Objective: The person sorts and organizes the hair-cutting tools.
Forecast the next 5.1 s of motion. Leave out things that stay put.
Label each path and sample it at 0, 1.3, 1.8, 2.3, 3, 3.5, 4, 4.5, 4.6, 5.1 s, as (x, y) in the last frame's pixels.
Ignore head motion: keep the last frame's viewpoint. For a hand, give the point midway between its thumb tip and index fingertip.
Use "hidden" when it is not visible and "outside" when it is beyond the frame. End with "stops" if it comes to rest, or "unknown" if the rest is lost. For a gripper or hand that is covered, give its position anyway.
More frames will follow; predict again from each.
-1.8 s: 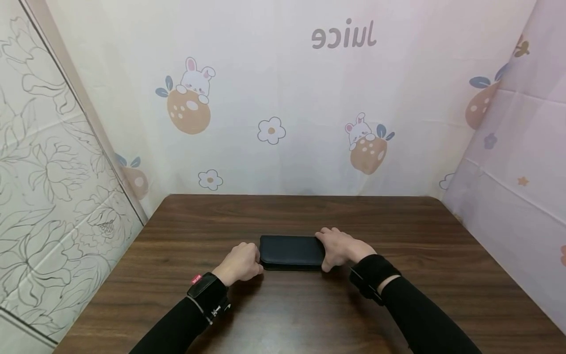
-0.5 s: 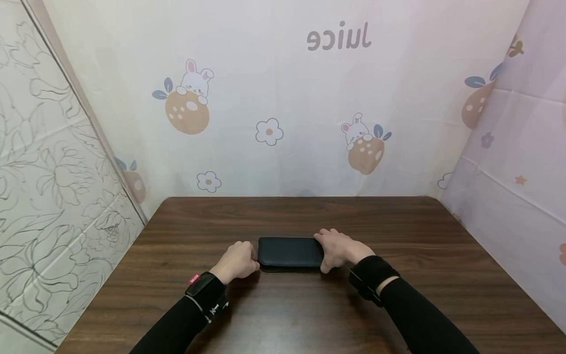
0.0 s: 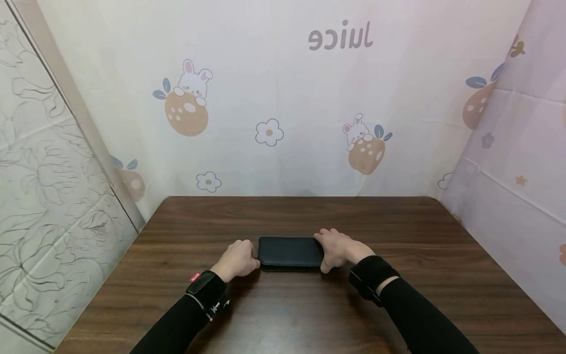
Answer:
left hand: (263, 268) (258, 261) (259, 262) (258, 259) (259, 258) (259, 257) (259, 257) (260, 255) (261, 254) (260, 250)

